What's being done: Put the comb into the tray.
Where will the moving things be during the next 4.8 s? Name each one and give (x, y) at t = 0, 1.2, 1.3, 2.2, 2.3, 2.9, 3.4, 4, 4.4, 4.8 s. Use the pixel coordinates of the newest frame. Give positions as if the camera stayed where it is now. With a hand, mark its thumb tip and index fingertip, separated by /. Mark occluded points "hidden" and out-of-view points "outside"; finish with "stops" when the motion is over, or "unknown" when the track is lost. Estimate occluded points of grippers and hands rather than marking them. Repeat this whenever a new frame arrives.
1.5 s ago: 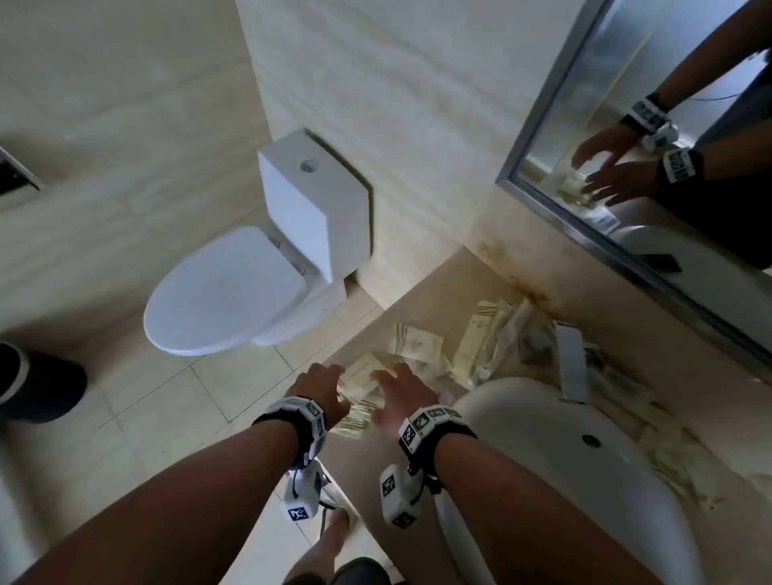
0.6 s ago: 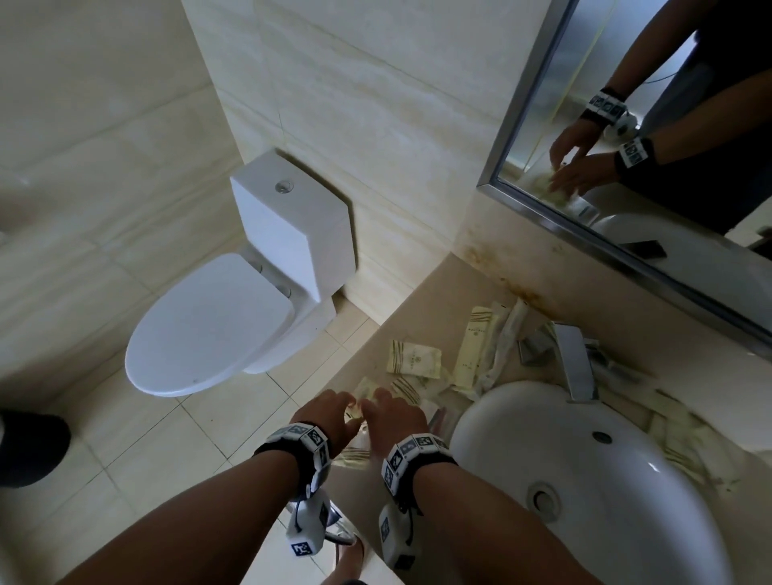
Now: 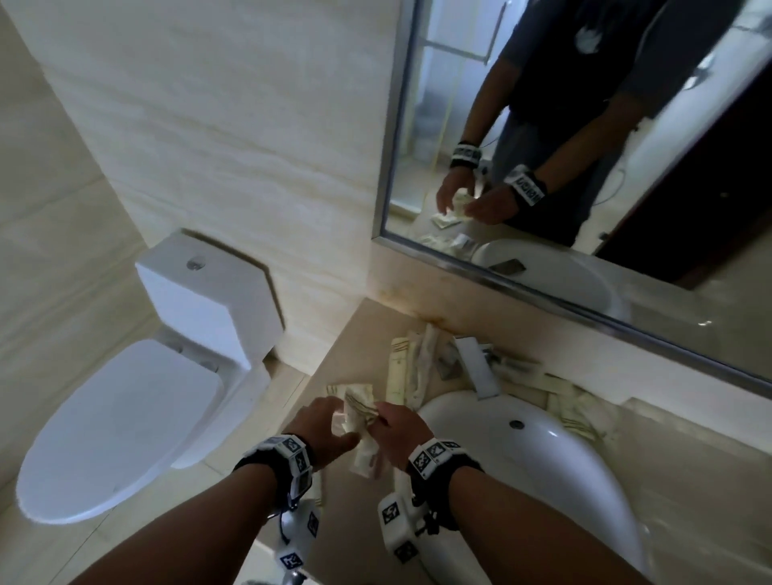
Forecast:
cream soap packets: (355, 410) (630, 509) (649, 517) (709, 537) (711, 544) (740, 565) (746, 571) (710, 575) (697, 571) (693, 567)
left hand: (359, 434)/(346, 404) (620, 499)/(610, 484) (641, 513)/(632, 491) (700, 540)/(692, 520) (700, 544)/(693, 523) (731, 573)/(715, 539) outside/(712, 533) (685, 583)/(679, 543) outside outside
right hand: (366, 416)/(366, 424) (650, 504)/(661, 527) (674, 512)/(675, 539) (724, 540)/(719, 547) (732, 537)/(725, 538) (759, 542)/(764, 581) (763, 554)/(746, 566) outside/(718, 579) (705, 577)/(704, 584) (701, 577)/(712, 573)

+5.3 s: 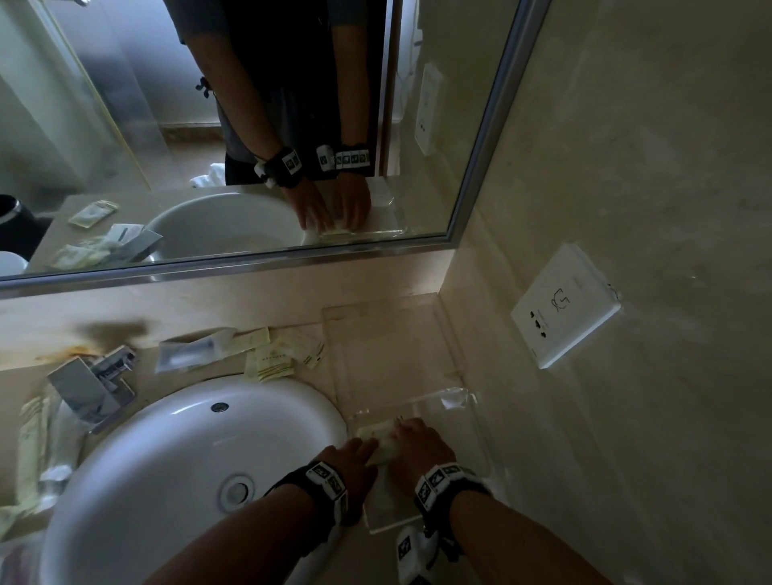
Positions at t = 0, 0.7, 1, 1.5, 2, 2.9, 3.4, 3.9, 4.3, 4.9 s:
bunch of pale yellow sachets: (281, 358) (281, 358) (281, 358) (281, 358) (281, 358) (262, 361) (255, 356) (255, 365) (249, 353) (312, 379)
left hand: (354, 507)/(372, 468) (350, 494)/(362, 447) (283, 438)/(283, 402) (215, 405)/(217, 381) (237, 388)/(238, 361) (247, 386)/(246, 361) (232, 376)/(233, 339) (244, 378)/(245, 371) (229, 376)/(225, 370) (304, 400)/(300, 405)
right hand: (394, 457)/(392, 429) (382, 463)/(383, 417) (340, 414)/(344, 374) (269, 396)/(268, 360) (263, 387)/(262, 346) (271, 369)/(272, 366) (261, 347)/(265, 347) (256, 349)/(252, 350) (256, 370)/(267, 332) (345, 391)/(346, 390)

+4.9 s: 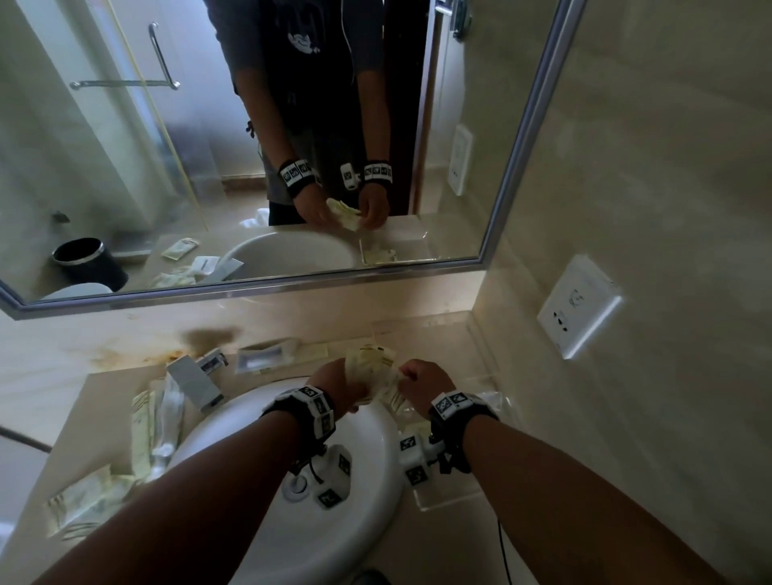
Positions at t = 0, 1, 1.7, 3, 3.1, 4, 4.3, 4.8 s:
bunch of pale yellow sachets: (372, 373) (388, 366) (400, 400) (445, 394) (447, 394) (463, 411) (473, 430) (473, 431)
left hand: (371, 382)/(368, 387) (394, 361)/(386, 370) (404, 394)/(387, 383) (433, 371)/(432, 393) (437, 369)/(434, 391) (435, 414)/(435, 394) (439, 432)/(437, 420) (447, 453)/(445, 441)
right hand: (401, 380)/(400, 381) (373, 388)/(379, 380) (403, 406)/(403, 387) (449, 406)/(450, 386) (449, 405)/(454, 389) (474, 407)/(483, 410) (485, 422)/(498, 421) (490, 423)/(501, 417)

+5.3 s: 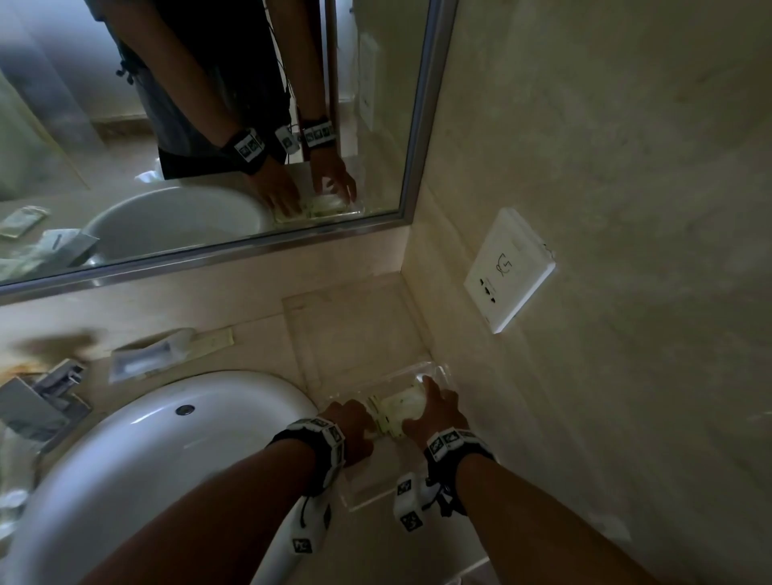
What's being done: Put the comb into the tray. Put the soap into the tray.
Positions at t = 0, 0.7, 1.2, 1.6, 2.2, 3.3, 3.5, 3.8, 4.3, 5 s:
bunch of pale yellow sachets: (399, 408) (400, 399) (397, 404) (396, 399) (397, 401) (420, 386) stops
left hand: (373, 444)/(368, 421) (374, 460)/(372, 428) (369, 460)/(368, 429) (367, 461)/(362, 432) (368, 456)/(365, 430) (125, 523)/(137, 509) outside outside outside outside
right hand: (405, 423)/(425, 376) (388, 427)/(397, 388) (382, 436)/(393, 398) (377, 424)/(395, 390) (380, 429)/(399, 396) (235, 445)/(240, 400) (164, 489)/(163, 442) (105, 527)/(102, 480) outside outside

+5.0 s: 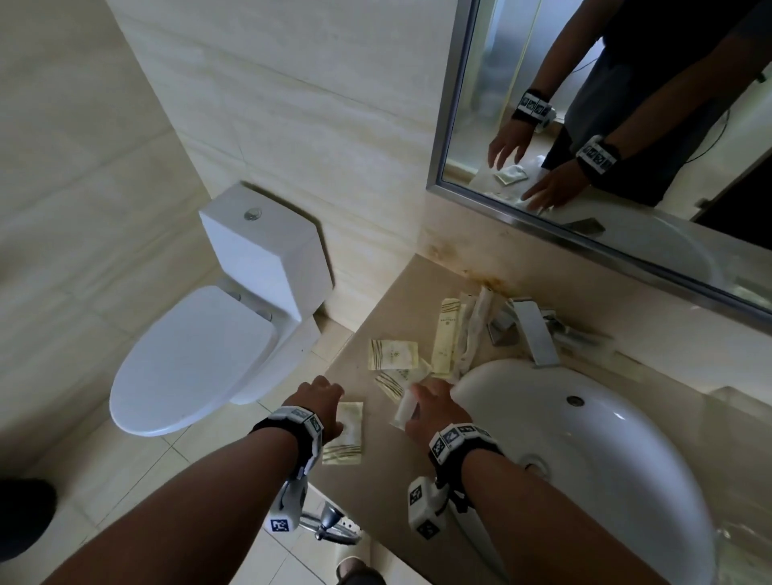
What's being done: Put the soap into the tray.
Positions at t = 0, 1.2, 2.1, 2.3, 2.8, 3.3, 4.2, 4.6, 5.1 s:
flat cream striped packet: (345, 433) (385, 382) (450, 388) (487, 399) (604, 408) (704, 493) outside hidden hidden
clear packet with red contents: (407, 409) (421, 382) (454, 380) (485, 386) (577, 404) (666, 483) (759, 581) (756, 576) outside
left hand: (342, 421)/(341, 388) (371, 377)/(369, 377) (444, 357)/(451, 364) (499, 375)/(493, 385) (597, 401)/(587, 410) (720, 519)/(691, 467) outside/(767, 570) outside outside
right hand: (412, 420)/(410, 387) (427, 382)/(431, 372) (470, 372)/(478, 395) (501, 382)/(510, 404) (597, 411)/(596, 425) (708, 502)/(699, 515) outside outside outside

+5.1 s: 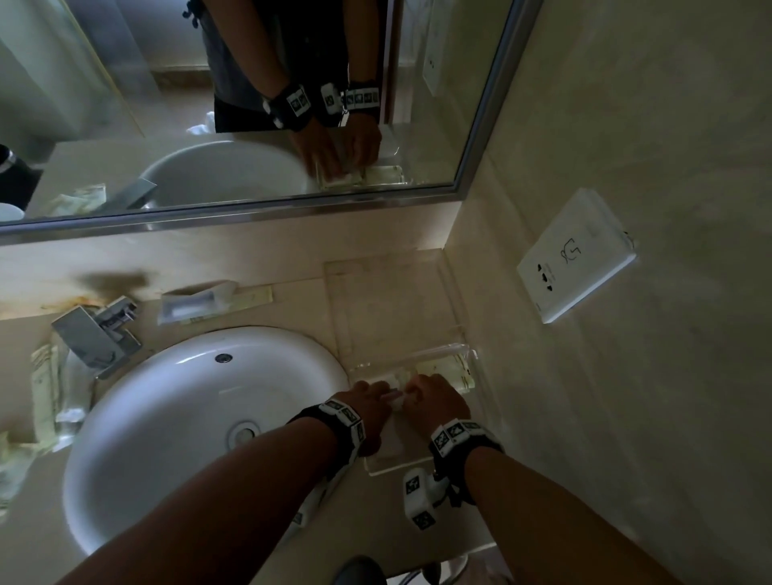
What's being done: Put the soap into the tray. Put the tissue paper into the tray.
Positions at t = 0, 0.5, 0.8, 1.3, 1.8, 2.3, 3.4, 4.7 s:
clear packet with red contents: (396, 393) (390, 394) (387, 391) (387, 385) stops
bunch of cream striped sachets: (12, 468) (12, 468) (12, 468) (12, 468) (12, 468) (12, 468) (18, 492) (44, 423)
left hand: (374, 441)/(400, 391) (370, 441)/(393, 406) (362, 439)/(386, 411) (268, 424)/(275, 398) (47, 517)/(68, 487) outside outside outside
right hand: (408, 397)/(407, 391) (397, 415)/(388, 392) (399, 406)/(397, 390) (307, 409)/(306, 393) (92, 494)/(107, 490) outside outside outside/(20, 435)

